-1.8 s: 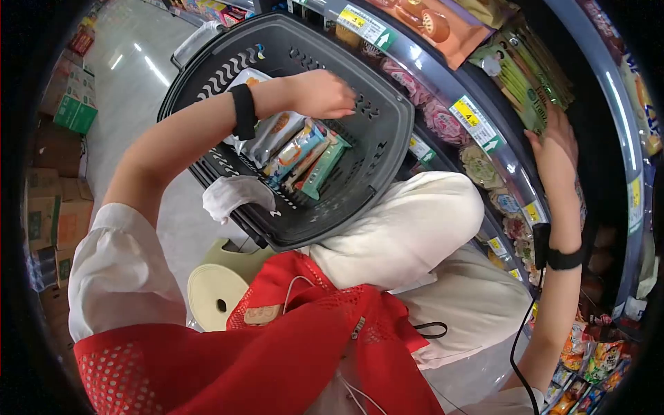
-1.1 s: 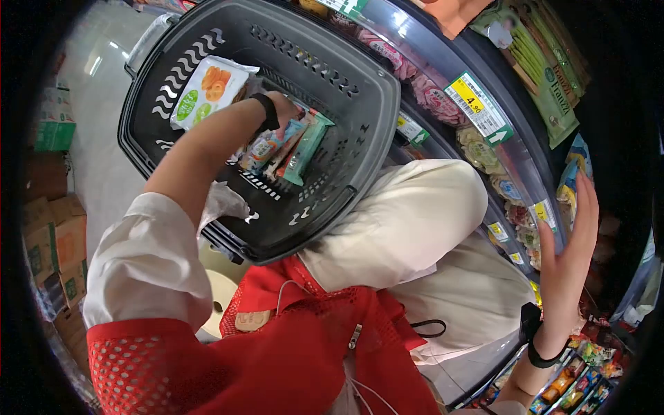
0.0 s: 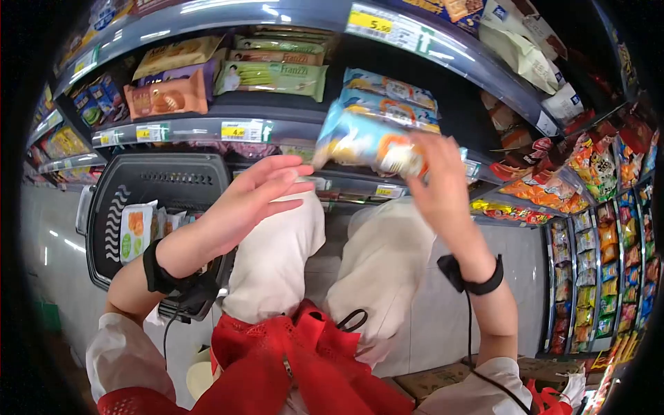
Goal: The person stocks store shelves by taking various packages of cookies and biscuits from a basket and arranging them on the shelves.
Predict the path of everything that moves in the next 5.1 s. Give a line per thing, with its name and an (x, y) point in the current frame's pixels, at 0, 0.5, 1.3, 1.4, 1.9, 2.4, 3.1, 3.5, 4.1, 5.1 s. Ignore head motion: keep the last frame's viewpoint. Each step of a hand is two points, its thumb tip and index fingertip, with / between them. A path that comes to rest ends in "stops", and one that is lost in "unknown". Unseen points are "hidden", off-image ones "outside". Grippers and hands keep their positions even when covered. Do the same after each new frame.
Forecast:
blue cookie pack: (376, 145) (399, 66) hidden hidden hidden hidden hidden hidden hidden hidden
cream and pink cookie pack: (198, 244) (198, 244) (198, 244) (198, 244) (198, 244) (194, 253) (189, 218) (206, 166) (409, 167) hidden
left hand: (287, 171)/(301, 163) (235, 162)/(247, 161) (203, 153)/(213, 150) (190, 160)/(198, 158) (208, 227)/(211, 213) (196, 237)/(197, 224) (186, 205)/(176, 202) (165, 138)/(166, 168) (350, 150)/(346, 149) (384, 99)/(380, 73)
right hand: (416, 173)/(416, 136) (420, 73)/(426, 52) (403, 77)/(390, 61) (409, 78)/(394, 61) (416, 227)/(401, 199) (424, 215)/(410, 187) (420, 236)/(405, 205) (371, 255)/(367, 204) (445, 194)/(457, 159) (422, 63)/(430, 52)

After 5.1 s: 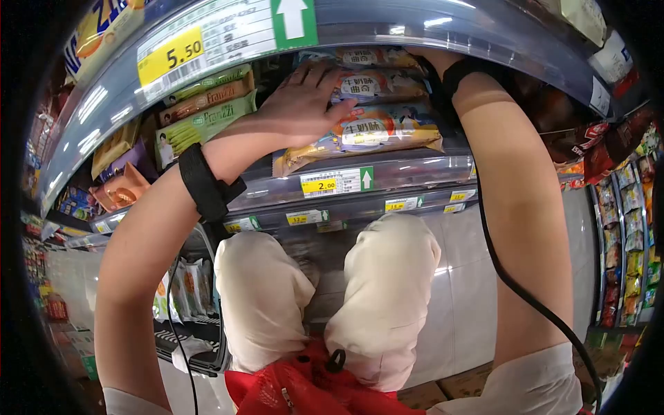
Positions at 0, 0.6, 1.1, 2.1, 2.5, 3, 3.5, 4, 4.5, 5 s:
blue cookie pack: (215, 289) (215, 289) (215, 289) (213, 288) (212, 287) (153, 331) outside (370, 306) hidden hidden
left hand: (346, 105)/(333, 68) (343, 101)/(334, 71) (282, 175)/(278, 125) (226, 273)/(221, 264) (215, 272)/(218, 259) (145, 320)/(136, 273) (310, 393)/(335, 359) (272, 306)/(303, 262) (319, 155)/(328, 124) (319, 155)/(328, 121)
right hand: (397, 30)/(405, 11) (393, 46)/(402, 27) (392, 49)/(407, 35) (259, 287)/(262, 225) (265, 305)/(250, 245) (320, 385)/(273, 355) (311, 414)/(275, 412) (450, 282)/(467, 251) outside (388, 7)/(389, 1)

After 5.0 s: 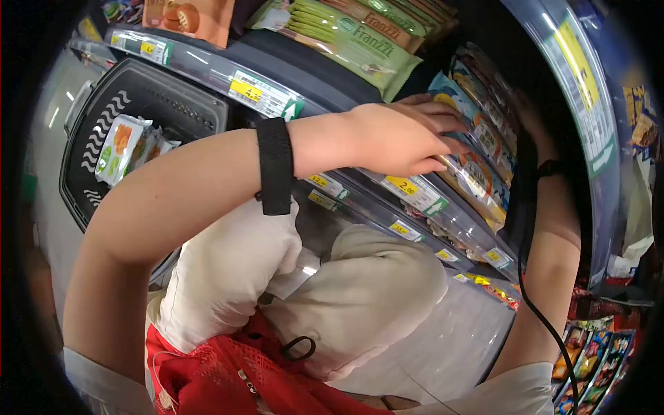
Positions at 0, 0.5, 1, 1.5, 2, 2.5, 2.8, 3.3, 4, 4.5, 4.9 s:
mint green and orange cookie pack: (202, 188) (202, 188) (202, 188) (202, 188) (202, 194) (185, 167) (144, 165) (255, 321) (487, 134) (480, 138) (480, 138)
left hand: (437, 168)/(465, 152) (441, 164)/(468, 147) (439, 161)/(453, 150) (213, 116)/(194, 131) (216, 172)/(203, 158) (198, 150)/(200, 160) (166, 128)/(176, 157) (294, 304)/(285, 307) (443, 114)/(448, 84) (336, 139)/(319, 124) (198, 268)/(184, 244)
right hand: (521, 91)/(523, 87) (514, 103)/(517, 99) (522, 119)/(518, 123) (503, 269)/(528, 240) (440, 377)/(462, 364) (455, 321)/(490, 294) (403, 324)/(453, 288) (342, 348)/(357, 324) (504, 178)/(523, 150) (493, 289)/(528, 274) (488, 321)/(507, 300)

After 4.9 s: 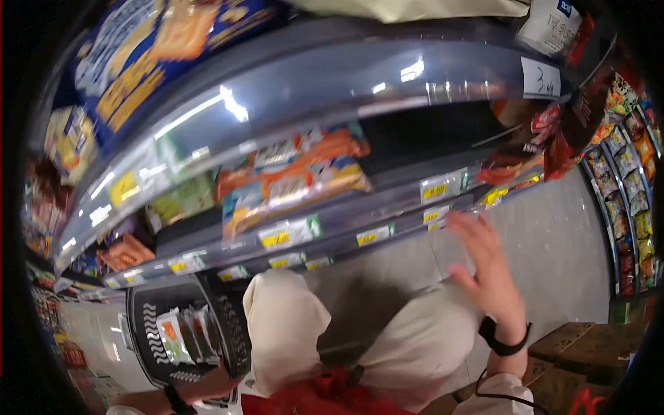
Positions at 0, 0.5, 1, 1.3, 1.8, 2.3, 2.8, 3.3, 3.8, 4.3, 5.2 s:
black shopping basket: (187, 337) (196, 343) (199, 348) (216, 349) stops
white and green cookie bag: (172, 336) (172, 336) (172, 336) (172, 336) (196, 339) (185, 331) (295, 364) (431, 129) (380, 72) (369, 64) (381, 68)
left hand: (242, 371)/(232, 363) (240, 373)/(225, 358) (261, 389)/(244, 371) (239, 376)/(237, 365) (195, 347)/(187, 347) (178, 341)/(169, 328) (221, 357)/(239, 335) (220, 236)/(285, 232) (155, 282)/(183, 278) (167, 290)/(183, 289) (209, 341)/(205, 325)
right hand: (458, 266)/(458, 228) (459, 278)/(449, 247) (333, 367)/(324, 343) (251, 363)/(245, 342) (333, 320)/(315, 306) (309, 328)/(287, 312) (368, 389)/(338, 336) (482, 137)/(451, 131) (410, 64)/(406, 70) (408, 52)/(405, 58) (424, 150)/(426, 130)

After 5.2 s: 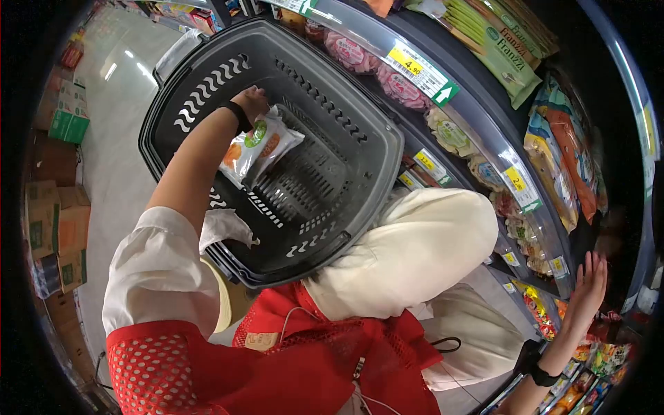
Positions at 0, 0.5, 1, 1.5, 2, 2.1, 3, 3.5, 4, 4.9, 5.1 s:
white and green cookie bag: (247, 145) (255, 151) (442, 147) (593, 296) (597, 231) (588, 228) hidden hidden (610, 244) hidden hidden
white and orange cookie bag: (274, 147) (274, 147) (274, 147) (274, 147) (274, 147) (274, 147) (255, 148) (264, 157) (304, 156) (600, 277) (604, 262)
left hand: (246, 134)/(259, 115) (254, 141)/(269, 114) (278, 171)/(299, 112) (593, 309)/(576, 282) (560, 284)/(540, 256) (551, 266)/(533, 242) (267, 119)/(261, 101) (263, 154)/(289, 131) (261, 144)/(284, 118) (604, 281)/(606, 255) (601, 261)/(608, 238)
right hand: (604, 267)/(602, 254) (596, 281)/(597, 261) (510, 338)/(546, 280) (584, 321)/(579, 302) (605, 254)/(600, 245) (603, 249)/(598, 242) (575, 294)/(582, 275) (550, 293)/(556, 275) (541, 321)/(552, 297) (599, 297)/(595, 277) (602, 283)/(606, 270)

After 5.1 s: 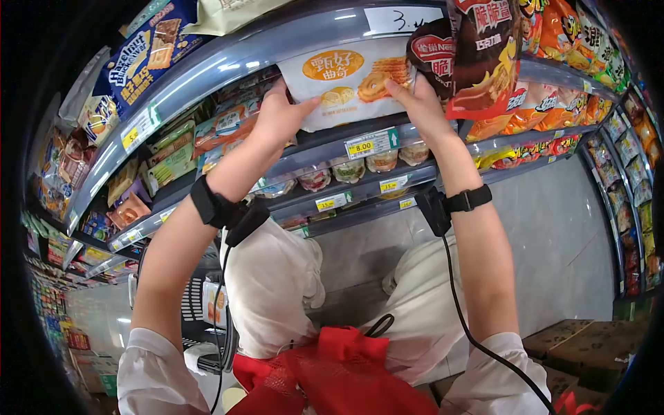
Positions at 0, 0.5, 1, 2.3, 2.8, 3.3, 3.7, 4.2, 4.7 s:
white and orange cookie bag: (348, 83) (363, 84) (354, 85) stops
white and orange cookie bag: (215, 304) (215, 304) (215, 304) (221, 303) (241, 304) (244, 298) (233, 297) (169, 298) (180, 261)
left hand: (319, 99)/(308, 84) (341, 103)/(329, 86) (333, 117)/(304, 86) (212, 300)/(206, 287) (230, 305)/(232, 303) (232, 301)/(235, 298) (218, 296)/(221, 289) (146, 302)/(154, 296) (140, 265)/(164, 253)
right hand: (386, 80)/(388, 68) (379, 111)/(401, 71) (376, 114)/(414, 92) (322, 231)/(292, 208) (329, 235)/(303, 207) (349, 248)/(328, 215) (337, 225)/(314, 189) (291, 223)/(278, 187) (214, 253)/(213, 243)

